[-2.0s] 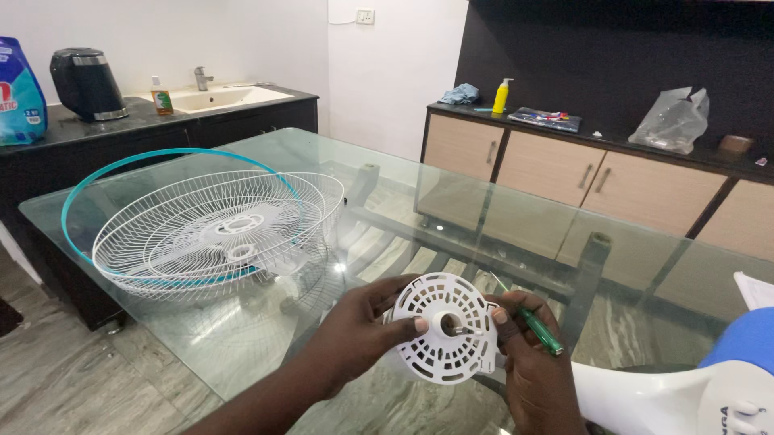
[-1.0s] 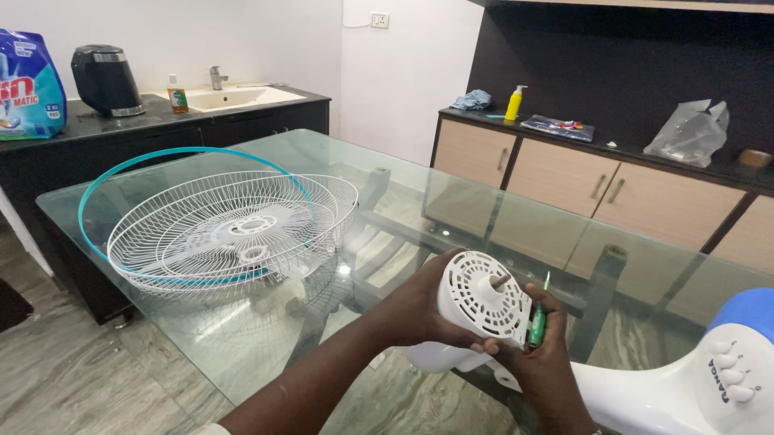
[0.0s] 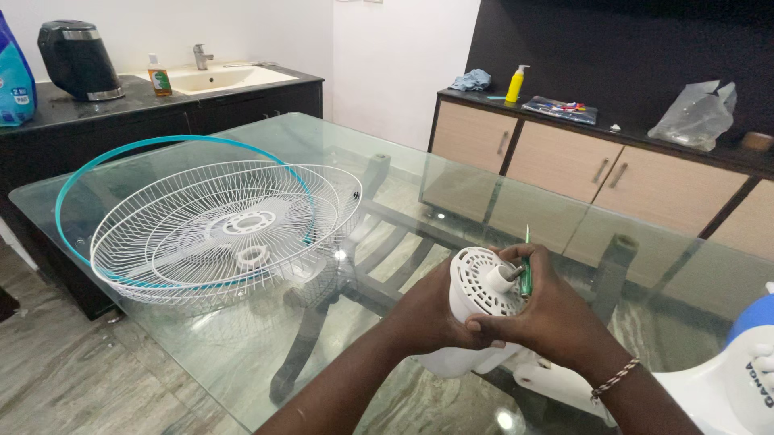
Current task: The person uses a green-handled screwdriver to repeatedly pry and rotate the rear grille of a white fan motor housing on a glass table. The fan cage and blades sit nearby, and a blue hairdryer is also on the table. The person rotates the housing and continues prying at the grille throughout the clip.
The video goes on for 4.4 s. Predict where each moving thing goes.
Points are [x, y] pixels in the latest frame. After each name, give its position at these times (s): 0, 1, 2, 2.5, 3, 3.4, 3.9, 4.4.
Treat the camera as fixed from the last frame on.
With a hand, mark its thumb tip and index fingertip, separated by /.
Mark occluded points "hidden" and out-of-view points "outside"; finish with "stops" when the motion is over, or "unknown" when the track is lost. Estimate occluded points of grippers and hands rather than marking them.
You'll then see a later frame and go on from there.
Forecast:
green-handled screwdriver: [526, 273] [495, 269] [513, 269] [514, 364] [479, 325] [466, 317] [460, 305] [463, 329]
white fan motor housing with blue-based stand: [478, 304] [455, 302] [468, 304] [469, 304] [478, 302] stops
left hand: [497, 347]/[494, 256] [460, 332]/[466, 249] [454, 301]/[450, 262] [446, 297]/[445, 258] [451, 290]/[449, 251] [436, 280]/[445, 252] stops
right hand: [467, 322]/[508, 253] [440, 313]/[479, 251] [465, 320]/[488, 254] [500, 389]/[506, 353] [462, 372]/[468, 325] [450, 357]/[456, 310] [454, 340]/[459, 301] [457, 343]/[469, 296]

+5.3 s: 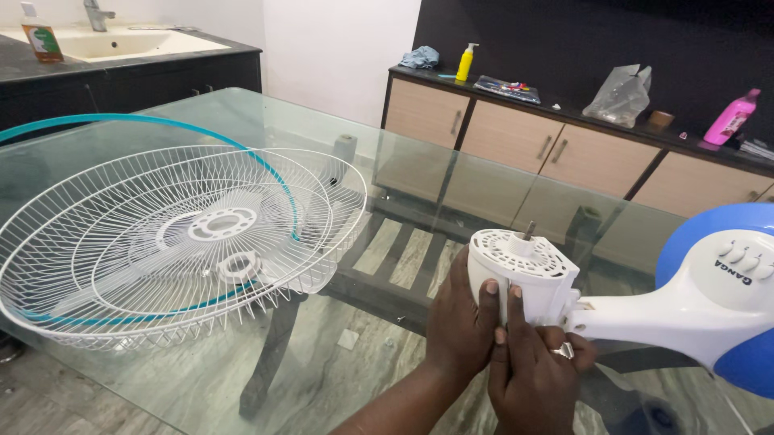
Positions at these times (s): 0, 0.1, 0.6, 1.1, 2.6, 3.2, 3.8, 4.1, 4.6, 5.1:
green-handled screwdriver: [505, 321] [506, 321] [512, 306] hidden hidden [569, 274] [560, 277] [555, 278] [547, 284] [547, 299]
white fan motor housing with blue-based stand: [520, 288] [521, 287] [528, 289] [531, 290] [534, 308] [535, 310] [528, 306] [521, 305] [514, 305] [506, 308]
left hand: [494, 279]/[474, 242] [495, 280]/[472, 242] [501, 281]/[479, 243] [502, 287]/[481, 247] [576, 347]/[517, 237] [582, 334]/[548, 246] [550, 330]/[535, 234] [547, 316]/[527, 227] [542, 322]/[536, 236] [550, 315]/[511, 236]
right hand: [499, 332]/[514, 292] [502, 332]/[515, 289] [513, 344]/[521, 294] [500, 335]/[519, 292] [569, 282]/[553, 265] [567, 289]/[552, 264] [553, 283]/[539, 267] [546, 291]/[538, 267] [540, 283]/[528, 268] [539, 301]/[529, 275]

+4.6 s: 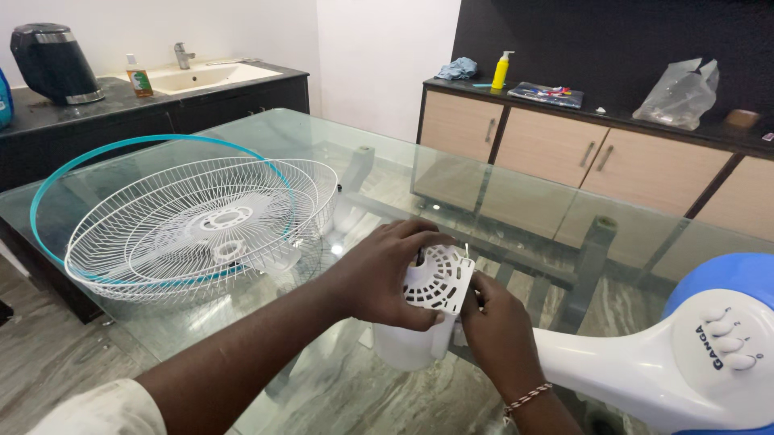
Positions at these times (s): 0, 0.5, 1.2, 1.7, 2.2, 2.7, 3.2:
green-handled screwdriver: [473, 288] [476, 303] [477, 325] [483, 312] [476, 318] [473, 318] [471, 323]
white fan motor housing with blue-based stand: [426, 304] [422, 308] [423, 310] [429, 303] [418, 302] [414, 296] [415, 290]
left hand: [431, 320]/[444, 239] [446, 315]/[428, 238] [439, 325]/[429, 249] [440, 315]/[416, 247] [433, 320]/[402, 241] [428, 310]/[387, 234] [433, 307]/[369, 236]
right hand: [462, 286]/[459, 271] [464, 304]/[463, 279] [470, 298]/[461, 308] [457, 313]/[460, 307] [439, 314]/[450, 304] [428, 311]/[439, 317] [467, 328]/[492, 291]

